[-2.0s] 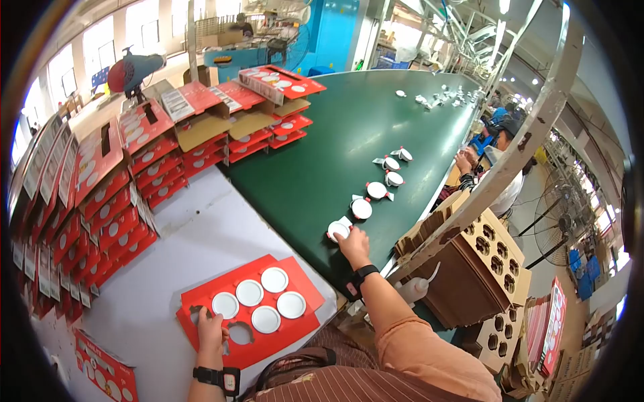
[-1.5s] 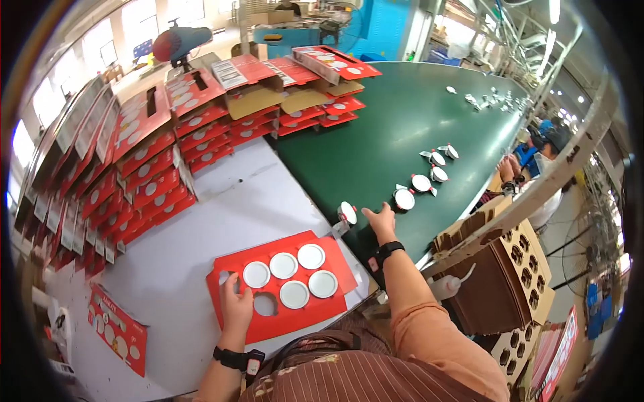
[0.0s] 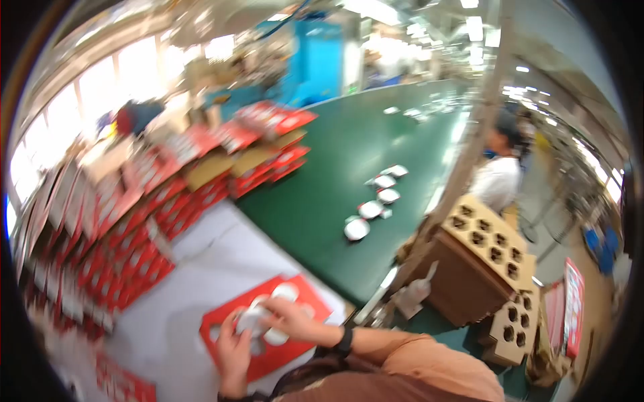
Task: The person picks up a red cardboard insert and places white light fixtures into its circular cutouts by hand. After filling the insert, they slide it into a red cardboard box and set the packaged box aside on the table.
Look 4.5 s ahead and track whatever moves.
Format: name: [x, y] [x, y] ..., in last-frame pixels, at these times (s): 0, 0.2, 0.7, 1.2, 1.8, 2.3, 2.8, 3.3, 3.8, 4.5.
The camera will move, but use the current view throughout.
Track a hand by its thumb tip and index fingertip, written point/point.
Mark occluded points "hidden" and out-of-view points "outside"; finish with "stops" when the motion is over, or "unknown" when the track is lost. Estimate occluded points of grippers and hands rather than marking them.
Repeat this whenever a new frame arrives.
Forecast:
red cardboard insert with circular cutouts: [265, 325] [265, 325] [265, 325] [265, 325] [265, 325] [270, 323] [271, 319] [278, 317] stops
round white light fixture: [252, 321] [262, 326] [287, 331] [289, 342] [284, 344] [281, 334] [274, 331] stops
left hand: [248, 331]/[238, 309] [251, 336]/[238, 315] [269, 330]/[259, 307] [280, 343]/[276, 323] [256, 353]/[250, 338] [252, 356]/[249, 347] [259, 351]/[253, 338] [266, 355]/[261, 351] [268, 349]/[267, 342] [265, 349]/[261, 339]
right hand: [260, 320]/[258, 305] [268, 328]/[263, 315] [284, 326]/[275, 319] [289, 335]/[285, 331] [286, 342]/[285, 331] [287, 332]/[284, 318] [282, 329]/[281, 319] [278, 335]/[279, 330] [288, 336]/[278, 324] [303, 351]/[285, 334]

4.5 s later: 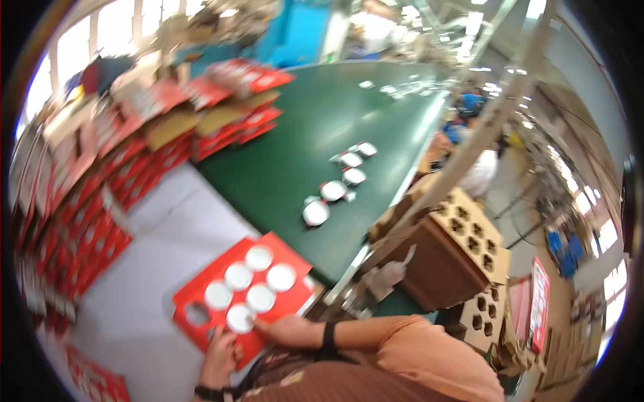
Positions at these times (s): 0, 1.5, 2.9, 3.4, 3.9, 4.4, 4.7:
round white light fixture: [316, 212] [236, 318] [234, 325] [238, 328] [238, 328] [239, 329] [269, 290]
left hand: [234, 334]/[228, 323] [233, 326]/[224, 304] [225, 325]/[219, 316] [230, 332]/[223, 321] [233, 335]/[223, 323] [236, 335]/[225, 322] [180, 311]/[172, 307]
right hand: [273, 336]/[254, 317] [250, 327]/[247, 308] [250, 334]/[245, 330] [250, 334]/[246, 332] [249, 336]/[245, 334] [250, 335]/[242, 328] [266, 300]/[258, 290]

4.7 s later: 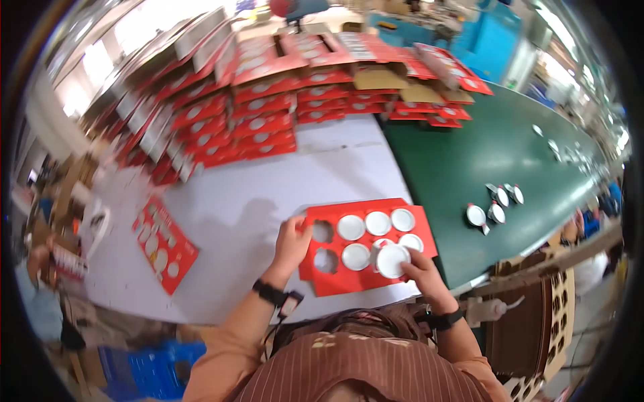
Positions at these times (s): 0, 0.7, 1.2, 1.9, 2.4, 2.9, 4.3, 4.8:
red cardboard insert with circular cutouts: [366, 244] [377, 252] [367, 253] [375, 248] [373, 247] [369, 253] [359, 241] [359, 241]
round white light fixture: [392, 260] [350, 245] [349, 245] [330, 247] [328, 249] [331, 254] [319, 243] [319, 243]
round white light fixture: [476, 215] [476, 215] [476, 215] [476, 215] [476, 215] [476, 215] [455, 231] [375, 237]
left hand: [312, 230]/[305, 222] [323, 246]/[334, 234] [317, 241]/[326, 234] [313, 245]/[317, 237] [310, 247]/[317, 239] [316, 254]/[324, 241] [280, 225]/[279, 215] [366, 249]/[366, 226]
right hand: [399, 264]/[396, 253] [362, 250]/[360, 254] [357, 243]/[355, 235] [342, 249]/[345, 250] [341, 250]/[342, 249] [332, 274]/[346, 247] [458, 224]/[462, 221] [379, 249]/[387, 231]

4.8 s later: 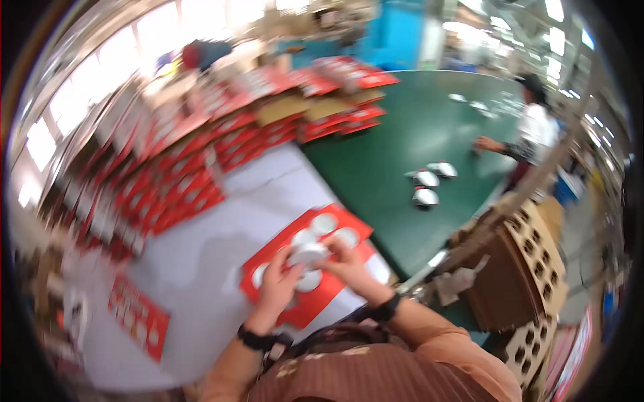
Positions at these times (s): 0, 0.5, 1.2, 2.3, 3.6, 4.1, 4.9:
round white light fixture: [308, 279] [308, 279] [308, 279] [308, 279] [319, 274] [322, 267] [331, 273]
round white light fixture: [262, 276] [262, 276] [262, 276] [262, 276] [279, 281] [284, 288] [301, 306]
round white light fixture: [310, 254] [301, 269] [296, 289] [299, 296] [304, 298] [314, 296] [334, 302]
left hand: [300, 267]/[294, 247] [287, 283]/[285, 262] [260, 298]/[265, 296] [283, 304]/[285, 292] [259, 255]/[251, 245] [304, 235]/[303, 227] [298, 245]/[291, 238]
right hand: [315, 264]/[317, 245] [315, 276]/[311, 260] [304, 287]/[306, 277] [317, 297]/[311, 281] [362, 258]/[365, 250] [336, 232]/[354, 226] [324, 218]/[327, 225]

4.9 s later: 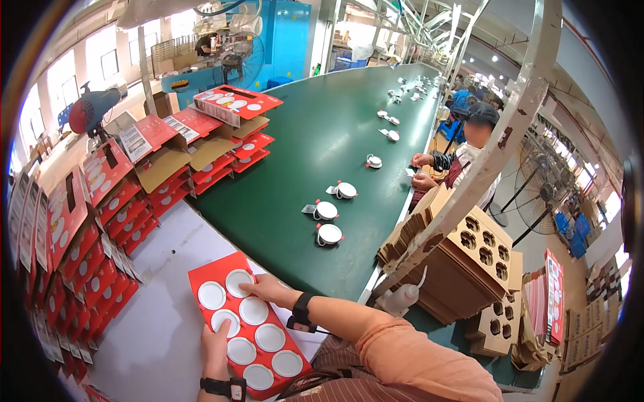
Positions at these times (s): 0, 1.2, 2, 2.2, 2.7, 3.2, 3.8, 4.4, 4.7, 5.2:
left hand: [226, 321]/[216, 313] [207, 311]/[207, 305] stops

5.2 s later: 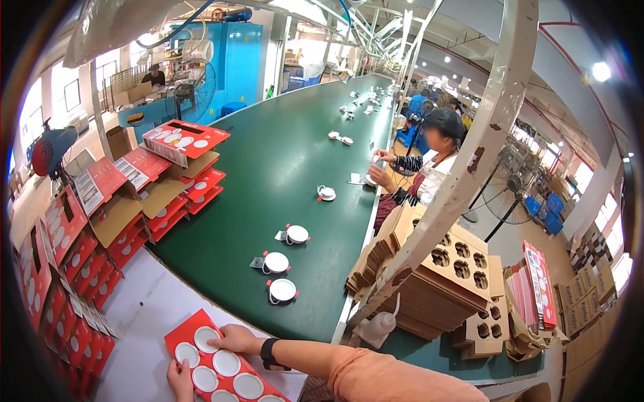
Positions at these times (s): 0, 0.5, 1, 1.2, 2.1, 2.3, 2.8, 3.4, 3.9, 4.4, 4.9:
left hand: [183, 362]/[181, 359] [184, 361]/[181, 357] [184, 362]/[183, 359] [184, 362]/[182, 359] [182, 361]/[181, 358] [183, 361]/[181, 358] [184, 361]/[183, 359] [186, 362]/[181, 358] [185, 357]/[182, 354] [182, 352]/[179, 348] [182, 350]/[178, 343]
right hand: [210, 343]/[220, 341] [209, 342]/[220, 342] [210, 343]/[220, 342] [210, 342]/[220, 341] [210, 342]/[219, 341] [210, 342]/[221, 342] [209, 342]/[221, 341] [208, 340]/[222, 333] [210, 331]/[223, 329] [202, 330]/[214, 327] [211, 329]/[210, 318]

